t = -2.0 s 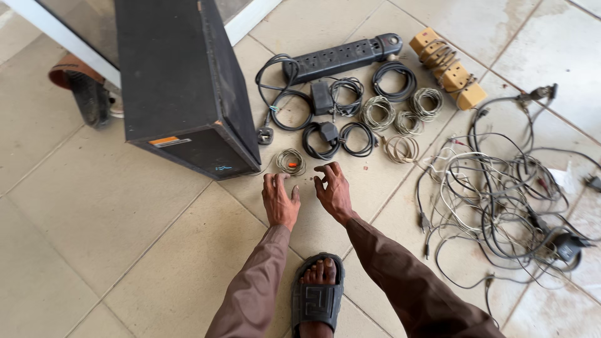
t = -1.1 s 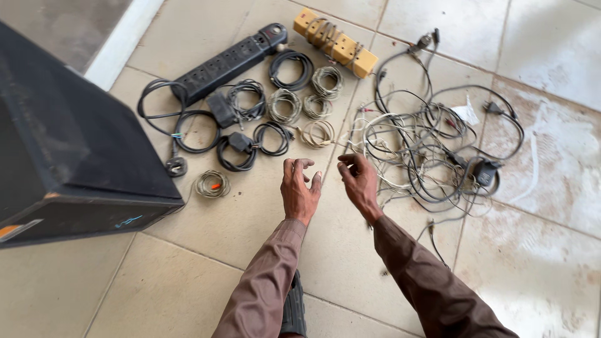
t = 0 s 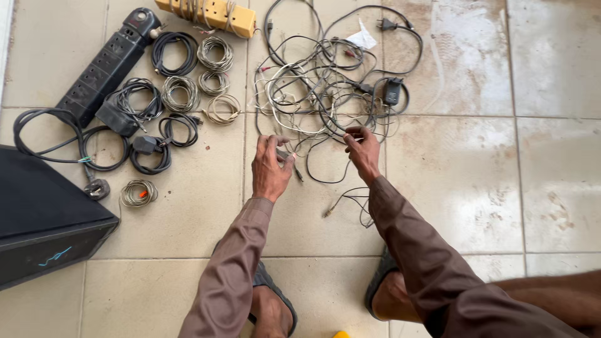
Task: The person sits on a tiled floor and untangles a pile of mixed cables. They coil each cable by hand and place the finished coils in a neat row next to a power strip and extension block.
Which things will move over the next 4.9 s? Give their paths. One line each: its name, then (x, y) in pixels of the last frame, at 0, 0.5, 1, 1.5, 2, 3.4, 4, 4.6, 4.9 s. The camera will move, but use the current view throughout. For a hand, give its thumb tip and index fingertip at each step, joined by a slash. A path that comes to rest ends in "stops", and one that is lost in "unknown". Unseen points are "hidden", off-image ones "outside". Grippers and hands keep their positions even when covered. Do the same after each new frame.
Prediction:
left hand: (295, 156)/(286, 141) (303, 163)/(296, 144) (276, 166)/(278, 142) (293, 120)/(302, 100) (326, 133)/(324, 109) (314, 171)/(306, 154) (316, 173)/(310, 157) (318, 169)/(310, 155) (320, 167)/(310, 150)
right hand: (346, 134)/(348, 132) (358, 145)/(360, 142) (350, 130)/(353, 127) (314, 116)/(316, 113) (344, 139)/(348, 135) (340, 168)/(331, 137) (351, 151)/(349, 153) (365, 155)/(354, 149) (333, 156)/(318, 142)

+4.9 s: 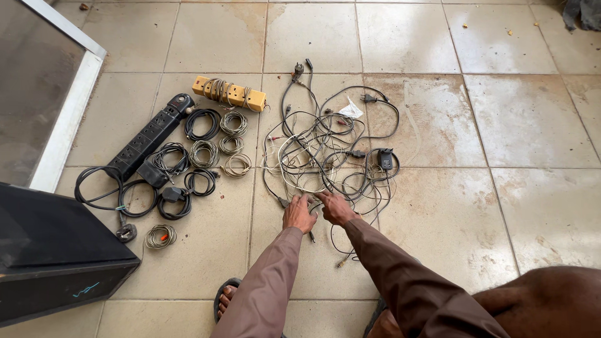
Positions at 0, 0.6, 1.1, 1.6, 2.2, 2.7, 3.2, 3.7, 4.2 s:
thin grey wire: hidden (340, 178) (371, 93) (369, 99) (347, 103) (324, 76) (364, 39) (365, 12) (391, 49)
left hand: (317, 214)/(307, 199) (312, 204)/(305, 192) (316, 137)/(307, 118) (357, 166)/(336, 147) (313, 114)/(310, 118) (293, 84)/(292, 95) (296, 131)/(289, 136) (302, 114)/(301, 94) (236, 109)/(241, 103)
right hand: (329, 205)/(315, 193) (336, 178)/(339, 178) (371, 61)/(370, 62) (415, 6)/(409, 12) (376, 86)/(369, 62) (331, 114)/(340, 91) outside/(423, 6) (419, 31)/(406, 48) (558, 1)/(545, 6)

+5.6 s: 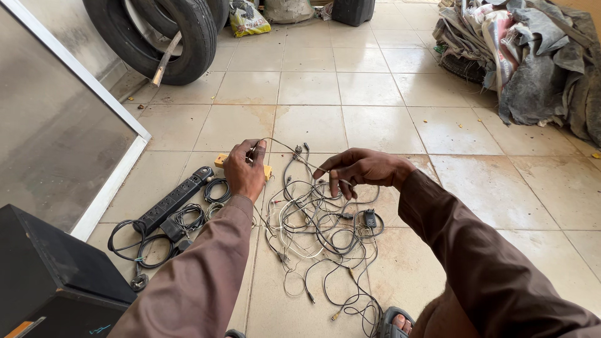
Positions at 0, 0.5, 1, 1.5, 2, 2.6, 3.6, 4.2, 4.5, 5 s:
thin grey wire: (291, 153) (313, 166) (276, 177) (247, 189) (251, 196) (253, 209) (240, 221) (241, 220) (245, 220) (237, 220)
left hand: (265, 141)/(261, 145) (286, 186)/(285, 185) (277, 239)/(279, 221) (237, 192)/(238, 192) (235, 182)/(249, 199) (245, 208)/(259, 222) (224, 212)/(235, 226) (216, 214)/(229, 228) (227, 218)/(238, 233) (217, 215)/(232, 226)
right hand: (333, 175)/(318, 179) (315, 143)/(301, 139) (271, 151)/(261, 145) (259, 182)/(246, 183) (260, 166)/(250, 192) (257, 194)/(257, 200) (250, 206)/(243, 211) (253, 216)/(256, 212) (255, 213)/(267, 211) (240, 216)/(249, 216)

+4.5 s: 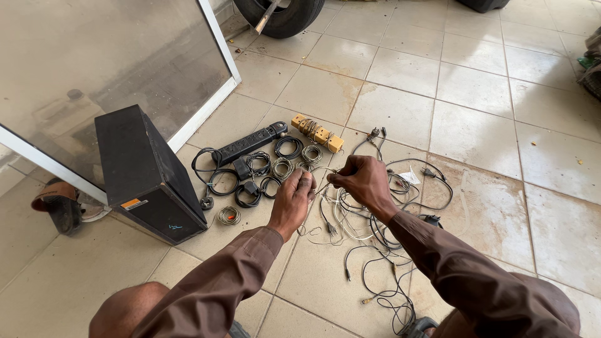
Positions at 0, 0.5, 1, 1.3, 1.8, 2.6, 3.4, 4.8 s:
thin grey wire: (321, 180) (316, 177) (309, 181) (310, 183) (307, 183) (316, 183) (318, 174) (324, 158)
left hand: (308, 172)/(312, 189) (301, 167)/(310, 181) (295, 173)/(304, 190) (298, 175)/(305, 192) (287, 173)/(296, 191) (302, 164)/(304, 186) (304, 158)/(309, 168) (296, 160)/(293, 168)
right hand: (331, 177)/(341, 179) (320, 174)/(326, 177) (316, 179)/(321, 179) (318, 181)/(317, 178) (323, 187)/(323, 182) (332, 185)/(327, 178) (333, 151)/(329, 166) (351, 146)/(352, 160)

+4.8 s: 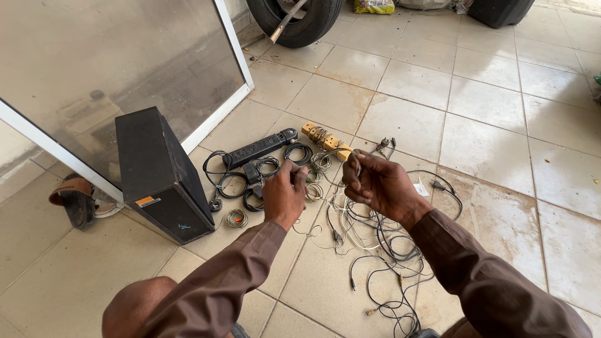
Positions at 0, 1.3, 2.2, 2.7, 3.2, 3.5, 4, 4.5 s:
thin grey wire: (333, 165) (353, 172) (332, 180) (322, 182) (329, 187) (329, 182) stops
left hand: (306, 166)/(302, 174) (348, 194)/(345, 194) (322, 166)/(327, 179) (303, 159)/(308, 175) (327, 170)/(326, 192) (322, 165)/(320, 183) (321, 162)/(325, 180) (326, 164)/(322, 184)
right hand: (361, 155)/(361, 168) (358, 156)/(347, 154) (351, 165)/(344, 174) (337, 166)/(330, 176) (334, 179)/(332, 183) (339, 176)/(332, 183) (344, 170)/(342, 184) (344, 170)/(341, 186)

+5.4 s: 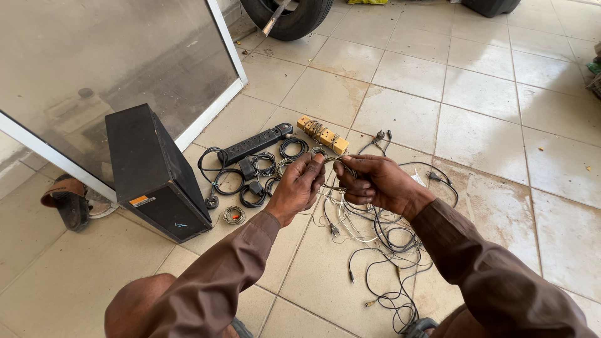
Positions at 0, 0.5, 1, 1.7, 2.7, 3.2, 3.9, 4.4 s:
thin grey wire: (335, 174) (337, 173) (360, 142) (392, 124) (353, 147) (335, 172) (333, 161) (329, 163)
left hand: (319, 157)/(319, 175) (324, 162)/(324, 169) (312, 156)/(304, 163) (334, 181)/(325, 193) (342, 169)/(343, 170) (318, 154)/(324, 160) (322, 157)/(324, 160) (316, 150)/(320, 155)
right hand: (348, 156)/(340, 174) (350, 155)/(350, 169) (387, 125)/(383, 138) (420, 112)/(411, 121) (362, 139)/(360, 154) (347, 159)/(339, 172) (351, 149)/(340, 156) (348, 149)/(338, 166)

